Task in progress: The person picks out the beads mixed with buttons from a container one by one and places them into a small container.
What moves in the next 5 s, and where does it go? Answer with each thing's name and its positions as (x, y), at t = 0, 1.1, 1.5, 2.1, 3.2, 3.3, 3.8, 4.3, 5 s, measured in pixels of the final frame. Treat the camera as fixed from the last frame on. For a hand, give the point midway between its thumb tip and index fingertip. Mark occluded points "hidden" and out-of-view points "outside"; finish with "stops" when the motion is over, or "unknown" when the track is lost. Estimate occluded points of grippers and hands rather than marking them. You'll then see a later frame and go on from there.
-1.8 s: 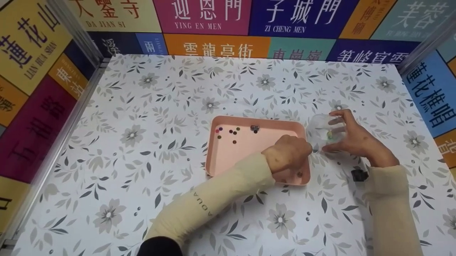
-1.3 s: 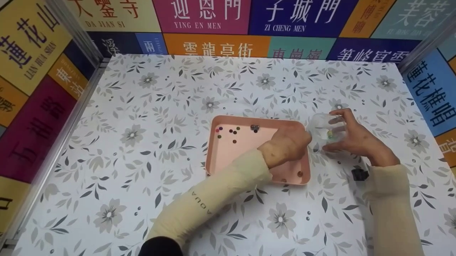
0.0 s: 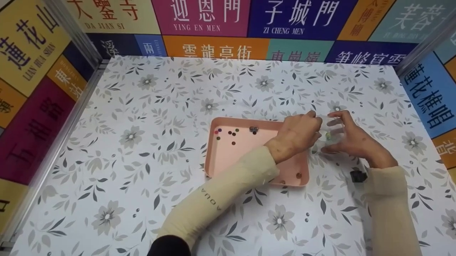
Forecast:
left hand: (322, 128) (321, 130) (316, 135) (308, 150) (298, 169) (300, 169) (301, 169) (301, 170) (305, 155)

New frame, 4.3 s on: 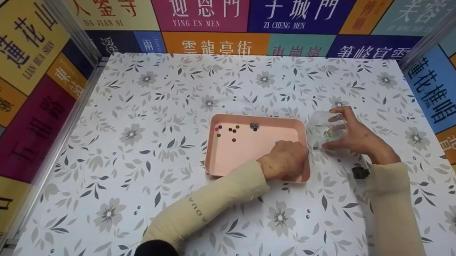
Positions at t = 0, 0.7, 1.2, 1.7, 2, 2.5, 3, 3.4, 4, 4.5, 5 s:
left hand: (302, 166) (306, 151) (314, 139) (317, 132) (320, 131) (323, 129) (322, 131) (321, 131) (314, 137) (305, 143) (291, 162)

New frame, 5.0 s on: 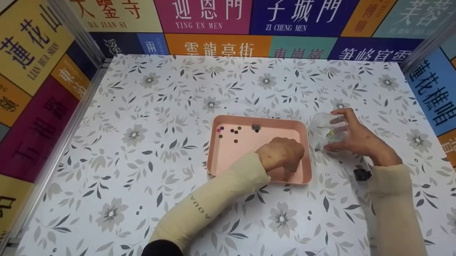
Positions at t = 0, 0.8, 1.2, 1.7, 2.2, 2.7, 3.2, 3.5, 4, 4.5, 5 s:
left hand: (292, 164) (293, 169) (291, 169) (291, 170) (292, 166) (314, 153) (319, 134) (323, 130) (325, 130) (324, 129) (323, 126)

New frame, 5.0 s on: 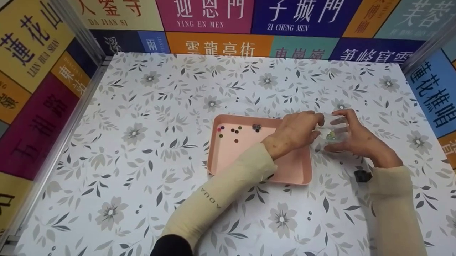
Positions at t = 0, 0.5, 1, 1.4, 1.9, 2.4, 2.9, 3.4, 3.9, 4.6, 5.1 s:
left hand: (323, 127) (307, 122) (288, 121) (277, 120) (266, 117) (265, 118) (267, 120) (270, 123) (280, 124) (298, 124) (308, 127)

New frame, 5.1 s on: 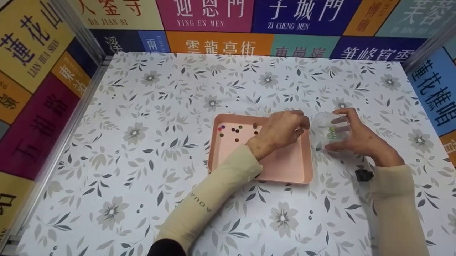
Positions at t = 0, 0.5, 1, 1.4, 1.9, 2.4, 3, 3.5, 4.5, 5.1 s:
left hand: (308, 126) (319, 126) (327, 128) (328, 127) (327, 127) (326, 128) (311, 123) (288, 119) (262, 117) (259, 119)

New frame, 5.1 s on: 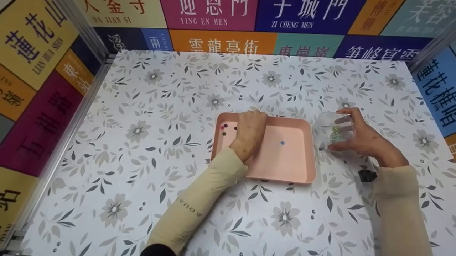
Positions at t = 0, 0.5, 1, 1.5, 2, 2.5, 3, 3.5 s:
left hand: (262, 118) (263, 120) (274, 118) (301, 120) (314, 121) (323, 123) (329, 121) (332, 123)

